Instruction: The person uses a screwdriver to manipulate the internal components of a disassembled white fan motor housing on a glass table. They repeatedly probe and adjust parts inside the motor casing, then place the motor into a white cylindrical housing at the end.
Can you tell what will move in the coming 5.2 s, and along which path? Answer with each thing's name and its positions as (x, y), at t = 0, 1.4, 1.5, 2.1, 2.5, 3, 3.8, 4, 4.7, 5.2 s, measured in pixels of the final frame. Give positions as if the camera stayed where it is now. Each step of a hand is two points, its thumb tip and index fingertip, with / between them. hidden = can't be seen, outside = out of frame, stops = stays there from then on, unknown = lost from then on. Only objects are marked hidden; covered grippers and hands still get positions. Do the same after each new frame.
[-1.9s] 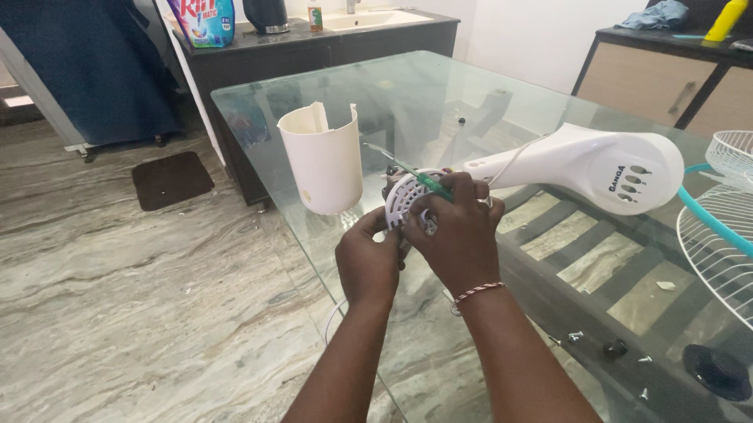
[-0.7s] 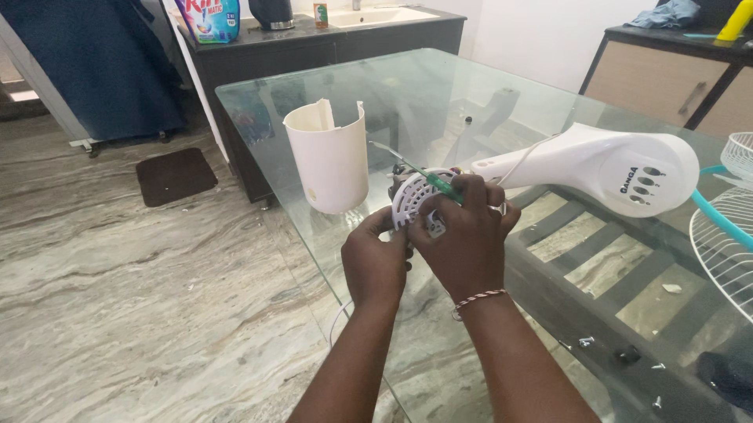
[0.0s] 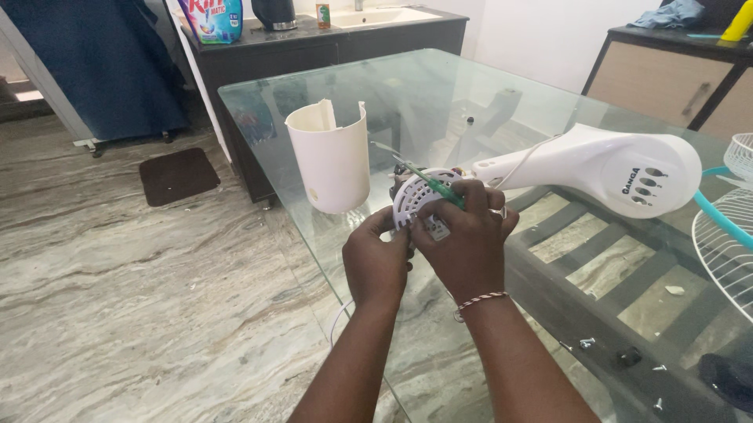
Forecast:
green-handled screwdriver: (433, 183) (433, 175) (435, 175) (438, 177) (441, 179) (487, 172) (446, 252) (445, 246) stops
left hand: (408, 221)/(400, 209) (411, 187)/(398, 173) (408, 188)/(402, 178) (411, 190)/(403, 185) (412, 189)/(401, 186) (411, 190)/(399, 189) stops
right hand: (414, 227)/(425, 221) (420, 217)/(429, 212) (420, 218)/(429, 214) (421, 220)/(430, 216) (421, 220)/(431, 211) (468, 227)/(461, 185) (444, 264)/(454, 254) (444, 263)/(456, 255) stops

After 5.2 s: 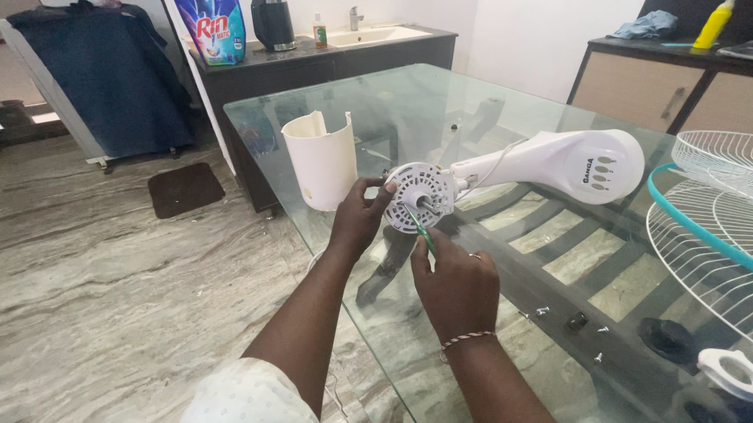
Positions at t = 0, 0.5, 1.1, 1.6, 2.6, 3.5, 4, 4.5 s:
green-handled screwdriver: (421, 230) (417, 225) (423, 230) (424, 222) (424, 220) (418, 215) (418, 220) (423, 222)
right hand: (421, 239)/(430, 236) (418, 239)/(426, 232) (420, 237)/(425, 226) (418, 224)/(427, 217) (415, 217)/(430, 220) (420, 210)/(437, 222) (411, 224)/(426, 219) (417, 216)/(430, 220)

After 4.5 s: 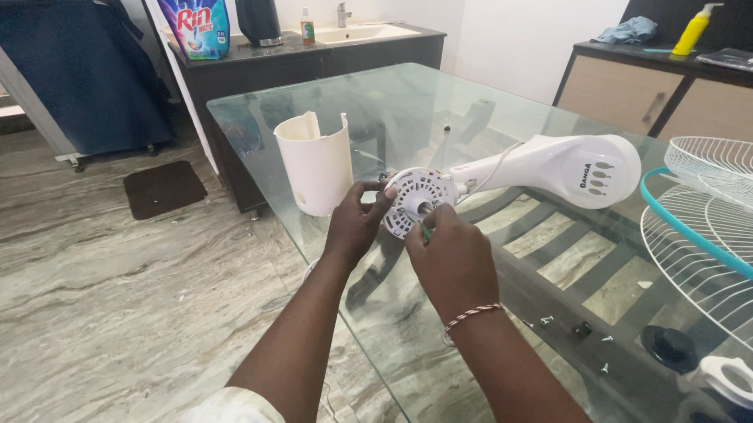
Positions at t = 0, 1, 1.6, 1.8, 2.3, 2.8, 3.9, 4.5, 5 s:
green-handled screwdriver: (424, 230) (423, 230) (425, 230) (419, 230) (413, 217) (413, 217) (417, 228) (430, 231) (432, 232)
right hand: (417, 224)/(430, 228) (416, 231)/(427, 228) (417, 223)/(427, 231) (413, 229)/(425, 224) (415, 218)/(425, 221) (418, 217)/(427, 221) (412, 236)/(432, 232) (426, 237)/(435, 229) (424, 234)/(433, 227)

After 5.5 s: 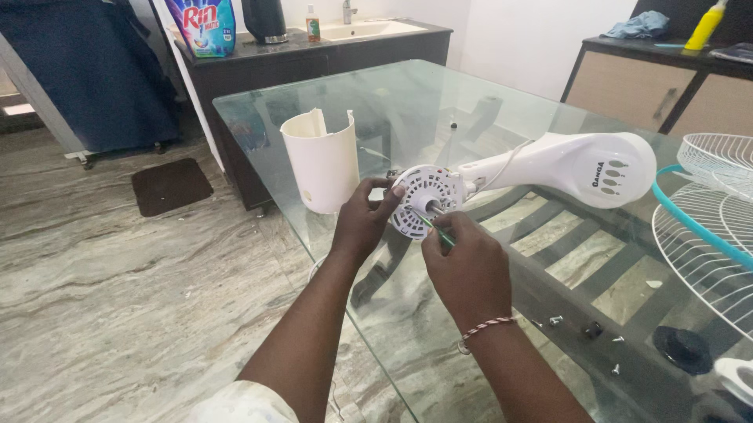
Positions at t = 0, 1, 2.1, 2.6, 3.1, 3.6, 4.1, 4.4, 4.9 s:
green-handled screwdriver: (439, 231) (430, 225) (426, 225) (422, 218) (426, 221) (421, 227) (417, 214) stops
right hand: (431, 234)/(439, 228) (426, 221)/(439, 217) (419, 227)/(431, 222) (426, 215)/(437, 235) (431, 218)/(415, 223) (424, 228)/(412, 243) (413, 218)/(423, 205) (409, 219)/(418, 207) (413, 215)/(427, 213)

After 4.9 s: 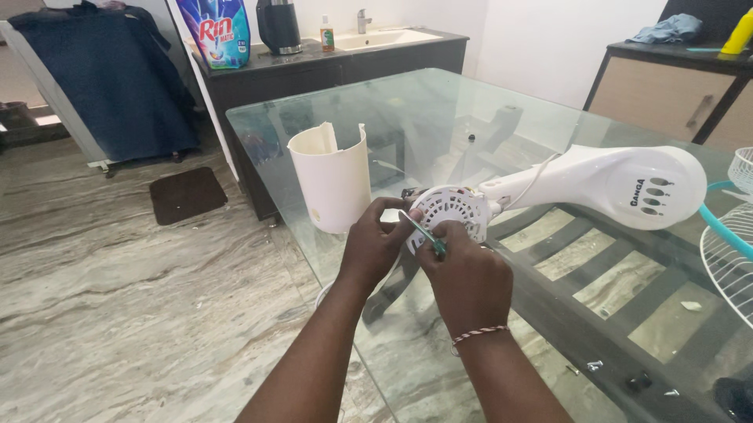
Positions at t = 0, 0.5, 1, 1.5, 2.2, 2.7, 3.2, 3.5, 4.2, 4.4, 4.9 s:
green-handled screwdriver: (427, 235) (451, 236) (479, 214) (491, 203) (491, 178) (487, 172) (423, 209) (423, 217) (422, 219) (424, 220) (418, 210)
white fan body with motor: (557, 181) (561, 178) (566, 177) (570, 183) (578, 186) (581, 185) (575, 187) stops
left hand: (419, 214)/(407, 207) (419, 213)/(401, 191) (420, 200)/(404, 192) (415, 189)/(403, 206) (407, 197)/(417, 198) (402, 195)/(412, 209) stops
right hand: (427, 238)/(442, 236) (440, 238)/(457, 229) (452, 216)/(463, 215) (455, 202)/(459, 202) (452, 181)/(458, 184) (451, 176)/(455, 180) (420, 222)/(431, 208) (429, 227)/(440, 219) (429, 236)/(434, 224) (424, 234)/(430, 219) (419, 233)/(436, 219)

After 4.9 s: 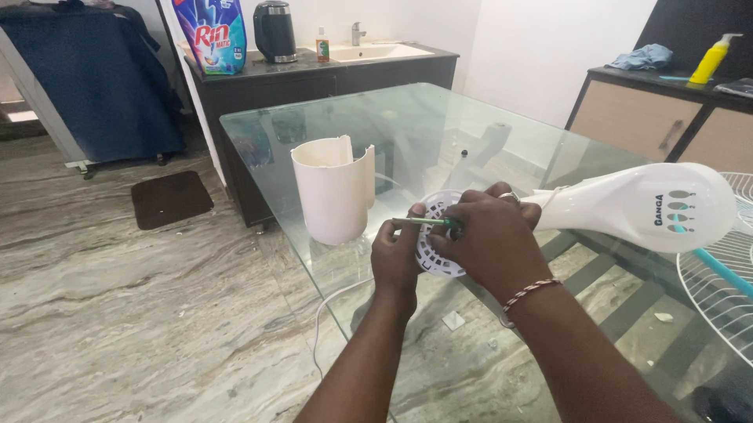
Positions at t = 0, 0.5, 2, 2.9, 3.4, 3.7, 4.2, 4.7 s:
green-handled screwdriver: (431, 222) (437, 210) (449, 242) (463, 242) (461, 246) (464, 246) (458, 191) (431, 193)
right hand: (433, 244)/(448, 231) (438, 243)/(454, 226) (455, 251)/(461, 255) (459, 246)/(467, 240) (456, 254)/(461, 245) (462, 249)/(468, 243) (440, 250)/(448, 236) (438, 241)/(441, 237)

